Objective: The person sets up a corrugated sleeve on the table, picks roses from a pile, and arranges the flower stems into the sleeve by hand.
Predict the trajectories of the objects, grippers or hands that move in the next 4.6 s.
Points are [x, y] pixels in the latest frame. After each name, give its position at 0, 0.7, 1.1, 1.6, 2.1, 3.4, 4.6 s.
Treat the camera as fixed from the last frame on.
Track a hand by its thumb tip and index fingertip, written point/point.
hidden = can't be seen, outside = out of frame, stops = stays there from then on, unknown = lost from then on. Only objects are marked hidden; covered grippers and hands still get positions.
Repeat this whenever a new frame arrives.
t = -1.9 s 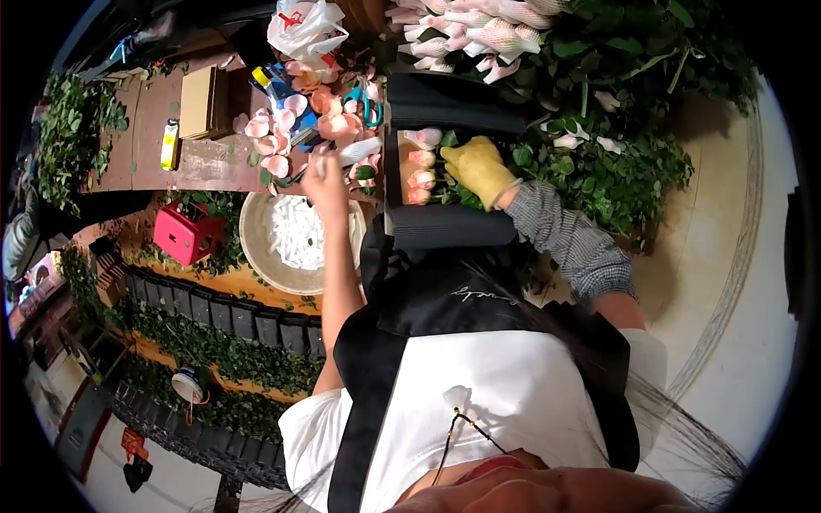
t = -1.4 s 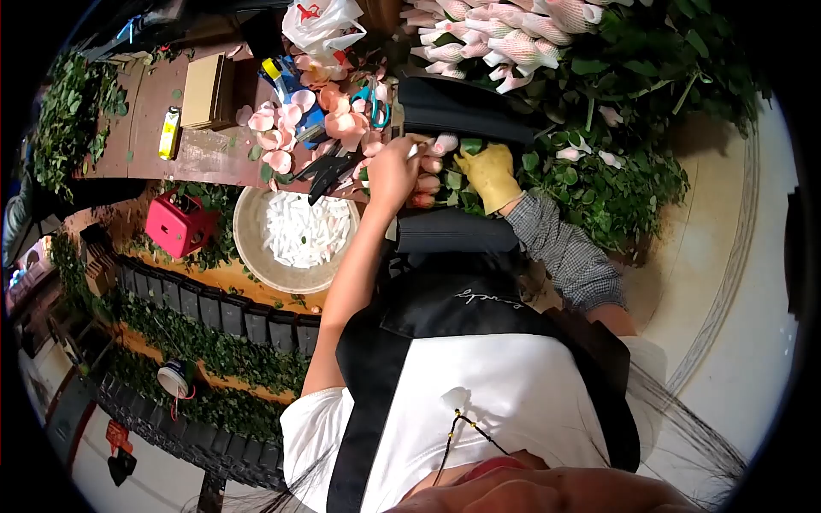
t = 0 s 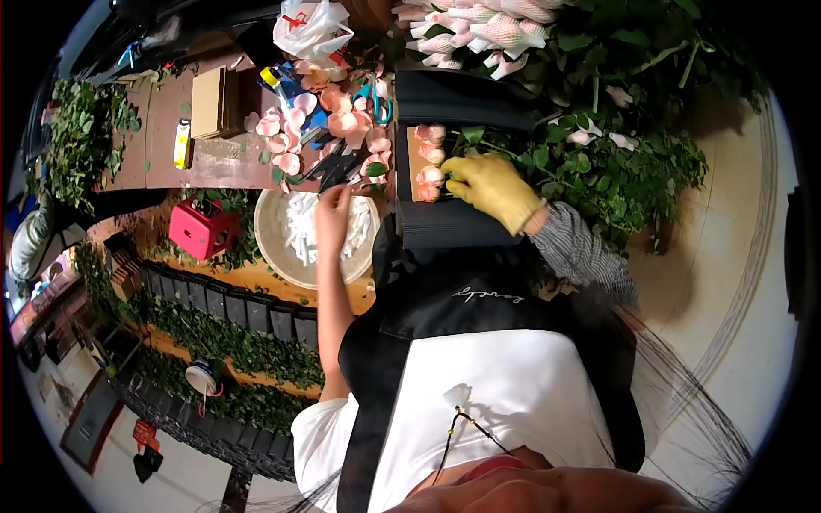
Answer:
black corrugated sleeve: [459, 159] [459, 159] [459, 159] [459, 159] [459, 159] [471, 157] [459, 177]
left hand: [351, 188]/[347, 187] [400, 172]/[405, 163] [425, 194]/[425, 177] [427, 193]/[426, 180] [430, 155]/[412, 141] [457, 182]/[438, 176] [239, 114]/[198, 101]
right hand: [451, 184]/[447, 169] [434, 199]/[430, 165] [443, 156]/[451, 154] [447, 156]/[445, 139] [449, 154]/[444, 138] [543, 121]/[540, 97] [454, 191]/[441, 148]

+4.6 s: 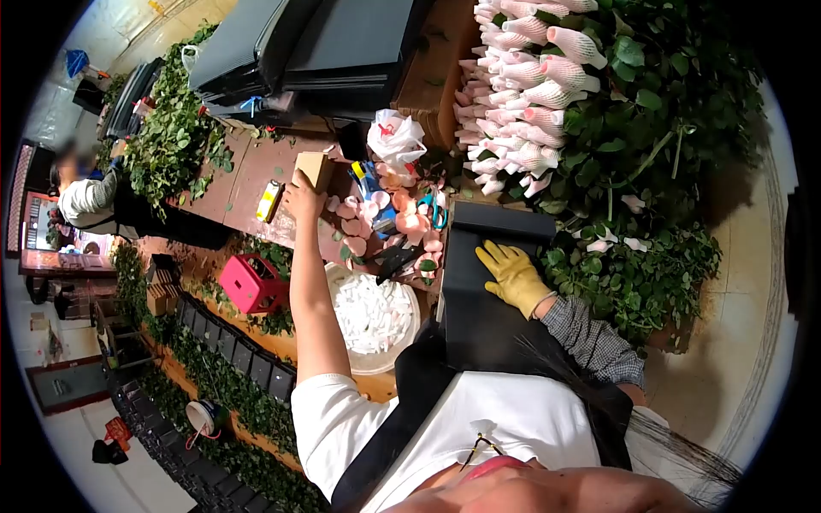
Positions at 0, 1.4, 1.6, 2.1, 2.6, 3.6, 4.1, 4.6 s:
black corrugated sleeve: [494, 276] [499, 277] [498, 274] [516, 269] [505, 266] stops
brown cardboard piece: [308, 172] [474, 261] [479, 255] [485, 265] [495, 260] stops
left hand: [324, 193]/[294, 170] [472, 258]/[455, 263] [474, 259]/[460, 256] [510, 327]/[497, 331] [485, 283]/[470, 284] [480, 250]/[477, 266] [483, 290]/[492, 266] [480, 290]/[484, 274]
right hand: [488, 287]/[482, 250] [504, 261]/[502, 250] [484, 292]/[481, 246] [486, 295]/[484, 252] [684, 101]/[690, 65] [570, 291]/[566, 287] [718, 90]/[735, 66] [672, 119]/[682, 99]

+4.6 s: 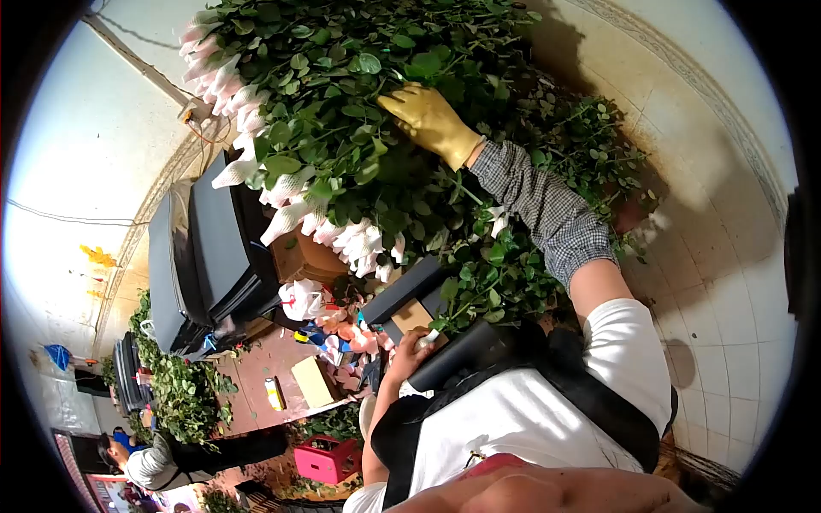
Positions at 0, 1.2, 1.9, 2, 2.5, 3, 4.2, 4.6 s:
pink rose with leafy stem: [353, 128] [470, 290] [469, 293] [468, 293] [471, 292] [473, 285] hidden hidden
pink rose with leafy stem: hidden hidden hidden hidden hidden hidden [476, 263] [456, 306]
right hand: [397, 112]/[381, 94] [511, 270]/[500, 268] [510, 256]/[498, 244] [502, 261]/[492, 253] [502, 276]/[503, 268] [517, 253]/[511, 251] [526, 253]/[508, 248] [504, 305]/[490, 299]

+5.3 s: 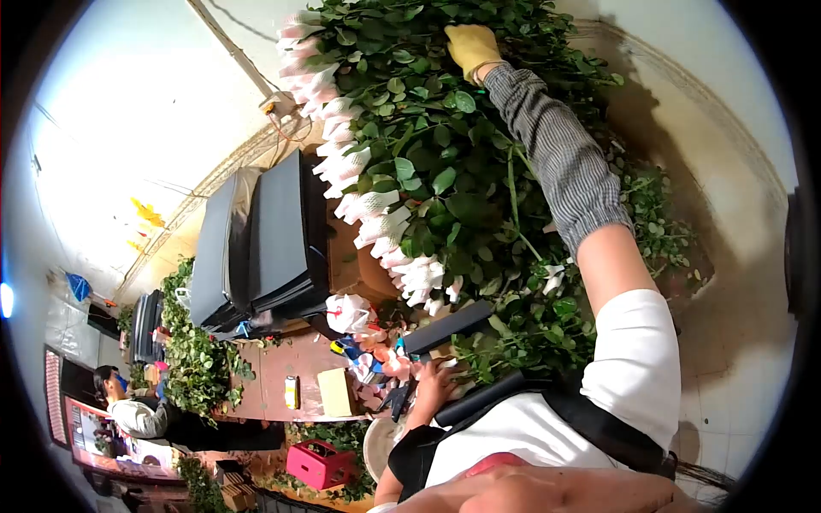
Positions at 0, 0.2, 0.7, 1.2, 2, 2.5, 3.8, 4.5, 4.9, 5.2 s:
pink rose with leafy stem: [417, 45] [416, 54] [461, 110] [492, 341] [505, 341] [501, 344] [501, 344] [501, 344] [501, 344] hidden
pink rose with leafy stem: hidden hidden hidden hidden hidden hidden hidden [428, 73] [496, 165] [483, 329]
white foam net: hidden hidden hidden hidden hidden hidden hidden hidden [442, 172] [451, 346]
right hand: [454, 45]/[452, 38] [462, 55]/[454, 47] [556, 137]/[548, 124] [552, 331]/[547, 327] [553, 322]/[549, 318] [442, 75]/[413, 63] [454, 45]/[444, 27] [477, 86]/[470, 73] [582, 156]/[559, 141] [546, 299]/[529, 296]

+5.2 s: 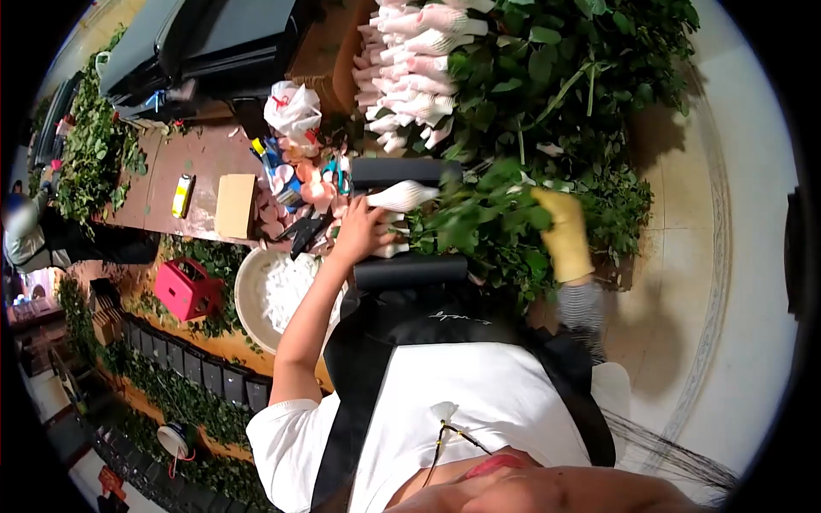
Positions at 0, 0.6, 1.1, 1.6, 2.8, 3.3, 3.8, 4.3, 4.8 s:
pink rose with leafy stem: [443, 246] [443, 246] [402, 251] stops
pink rose with leafy stem: [475, 196] [438, 201] [411, 178] stops
white foam net: hidden hidden [383, 219] [383, 219] [383, 219] [318, 203] hidden hidden hidden
white foam net: hidden hidden [385, 206] [385, 206] [385, 206] [385, 206] [367, 202] [356, 221] [344, 241]
white foam net: [403, 196] [381, 197] [383, 192] [383, 192] [383, 192] [383, 192] [383, 192] [386, 193] [359, 238]
left hand: [389, 238]/[384, 210] [391, 236]/[391, 208] [380, 252]/[368, 253] [378, 240]/[371, 246] [316, 220]/[315, 220] [307, 211]/[316, 214] [343, 204]/[342, 207] [374, 198]/[370, 190] [345, 208]/[347, 214]
right hand: [539, 205]/[530, 191] [490, 226]/[490, 220] [415, 246]/[403, 225] [407, 251]/[411, 243] [406, 235]/[408, 229] [411, 233]/[416, 226] [415, 222]/[424, 219] [411, 210]/[423, 211] [411, 202]/[422, 207]

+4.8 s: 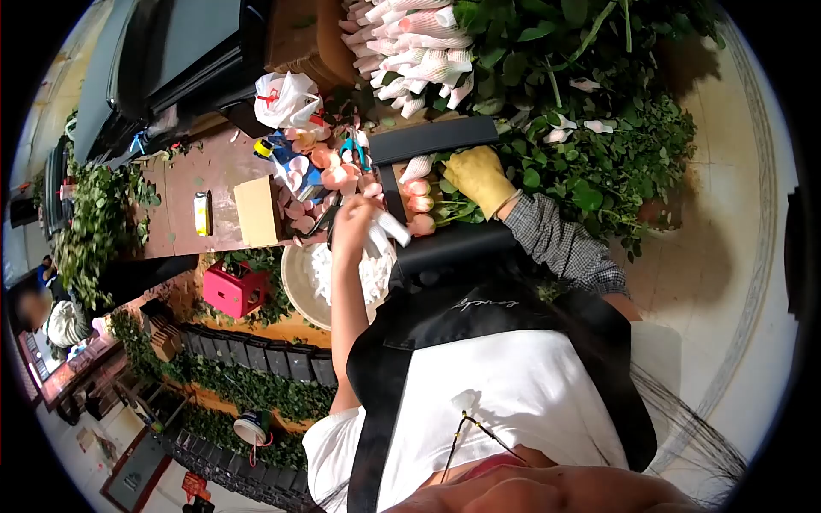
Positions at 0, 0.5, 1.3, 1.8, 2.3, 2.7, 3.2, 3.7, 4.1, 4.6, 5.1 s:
pink rose with leafy stem: [441, 164] [444, 167] [411, 190] [396, 201] [417, 207] [412, 215] [407, 211] [415, 213] [424, 225] [421, 225] [436, 213]
left hand: [371, 195]/[375, 199] [309, 265]/[292, 268] [430, 195]/[417, 176] [428, 200]/[417, 181] [430, 212]/[406, 186] [451, 213]/[434, 185] [423, 204]/[392, 185] [433, 213]/[427, 201] [440, 209]/[438, 206] [444, 211]/[437, 205] [323, 199]/[281, 198]
right hand: [444, 170]/[457, 172] [451, 177]/[461, 174] [442, 185]/[441, 174] [452, 195]/[443, 176] [461, 198]/[454, 176] [467, 209]/[459, 185] [462, 202]/[455, 183] [462, 200]/[459, 178] [465, 203]/[459, 181] [463, 198]/[455, 177] [468, 204]/[461, 186]

